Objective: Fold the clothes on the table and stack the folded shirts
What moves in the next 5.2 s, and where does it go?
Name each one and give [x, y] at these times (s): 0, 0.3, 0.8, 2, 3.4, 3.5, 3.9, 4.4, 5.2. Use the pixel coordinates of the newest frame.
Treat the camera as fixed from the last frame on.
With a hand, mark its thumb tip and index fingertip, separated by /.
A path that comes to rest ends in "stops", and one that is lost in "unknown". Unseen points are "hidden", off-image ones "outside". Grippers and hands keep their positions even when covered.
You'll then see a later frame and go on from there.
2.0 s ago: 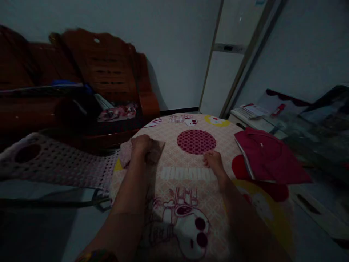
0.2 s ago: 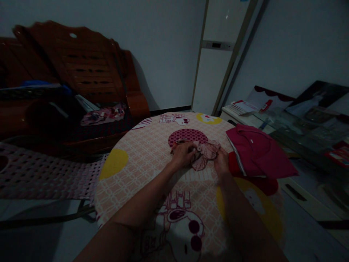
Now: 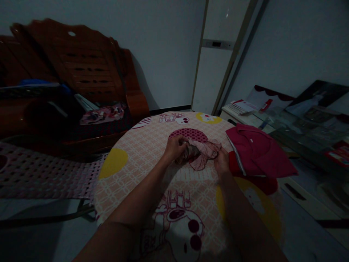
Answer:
pink shirt with red floral print: [200, 154] [188, 148] [183, 148] [186, 152] [173, 155] [172, 156] [173, 156] [175, 153] [185, 174]
left hand: [185, 144]/[187, 142] [162, 131]/[161, 129] [145, 125]/[145, 124] [175, 154]/[175, 155] [159, 127]/[157, 135] [153, 127]/[154, 132] [158, 142]/[155, 133] [156, 143]/[158, 140] [169, 151]/[178, 145]
right hand: [214, 146]/[214, 144] [219, 146]/[218, 146] [225, 146]/[225, 147] [224, 146]/[222, 144] [201, 156]/[198, 152] [200, 158]/[197, 151] [190, 166]/[189, 151] [179, 173]/[171, 173] [213, 157]/[211, 154]

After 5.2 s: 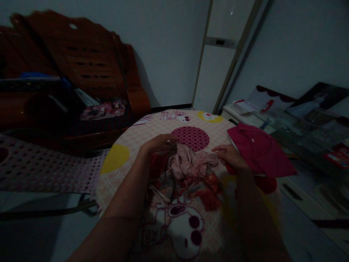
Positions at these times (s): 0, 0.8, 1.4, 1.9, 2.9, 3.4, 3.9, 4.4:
pink shirt with red floral print: [185, 172] [188, 170] [184, 168] [187, 169] [187, 170] [185, 168] [182, 153] [182, 154]
left hand: [170, 149]/[179, 142] [163, 136]/[164, 137] [146, 134]/[145, 133] [163, 154]/[167, 148] [164, 156]/[169, 152] [152, 130]/[154, 130] [148, 98]/[150, 101] [158, 126]/[157, 119]
right hand: [214, 155]/[212, 153] [229, 143]/[229, 144] [228, 143]/[231, 144] [227, 144]/[229, 145] [226, 144]/[228, 146] [226, 141]/[229, 143] [220, 118]/[219, 118] [212, 134]/[209, 131]

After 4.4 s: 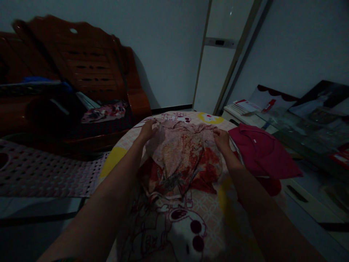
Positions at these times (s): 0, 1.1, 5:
left hand: [158, 129]/[157, 121] [153, 165]/[148, 169] [135, 152]/[132, 154]
right hand: [214, 135]/[210, 132] [211, 184]/[214, 187] [204, 173]/[203, 176]

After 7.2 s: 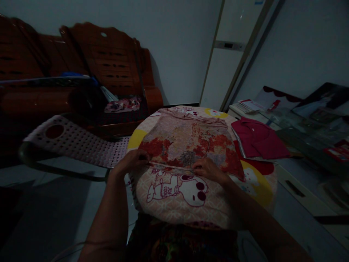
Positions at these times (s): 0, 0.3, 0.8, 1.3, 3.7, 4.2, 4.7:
pink shirt with red floral print: [188, 143] [187, 144] [187, 143] [188, 143] [201, 143] stops
left hand: [147, 163]/[148, 163] [144, 165]/[144, 166] [144, 162]/[144, 162] [137, 154]/[135, 157] unknown
right hand: [194, 171]/[192, 173] [194, 174]/[190, 177] [192, 174]/[189, 176] [179, 172]/[175, 173] [182, 166]/[179, 161] [181, 166]/[179, 162] [181, 166]/[180, 164]

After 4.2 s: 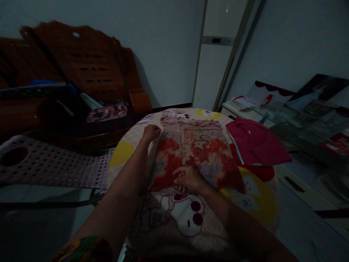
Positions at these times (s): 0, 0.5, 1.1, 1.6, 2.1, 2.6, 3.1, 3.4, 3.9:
left hand: [161, 132]/[162, 132] [158, 159]/[151, 168] [152, 171]/[146, 179] [185, 153]/[186, 146] [188, 157]/[190, 151] [188, 157]/[189, 150] [188, 157]/[191, 152] [200, 174]/[207, 163] [213, 182]/[219, 176]
right hand: [173, 183]/[172, 177] [174, 183]/[173, 180] [173, 189]/[170, 184] [181, 179]/[178, 179] [241, 172]/[241, 170] [242, 179]/[236, 174] [249, 187]/[246, 185] [244, 190]/[240, 183] [234, 179]/[232, 173]

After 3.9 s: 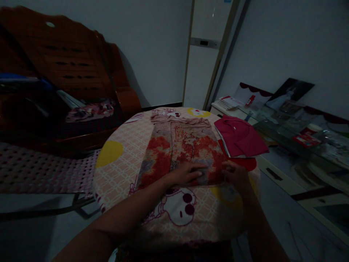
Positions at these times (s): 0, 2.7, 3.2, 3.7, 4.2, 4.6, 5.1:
pink shirt with red floral print: [184, 151] [176, 153] [177, 155] [177, 154] [177, 155] [176, 155] [176, 150]
left hand: [202, 174]/[208, 169] [189, 179]/[196, 173] [188, 179]/[196, 173] [188, 182]/[196, 174] [182, 163]/[178, 162] [180, 166]/[180, 166] [172, 157]/[169, 161]

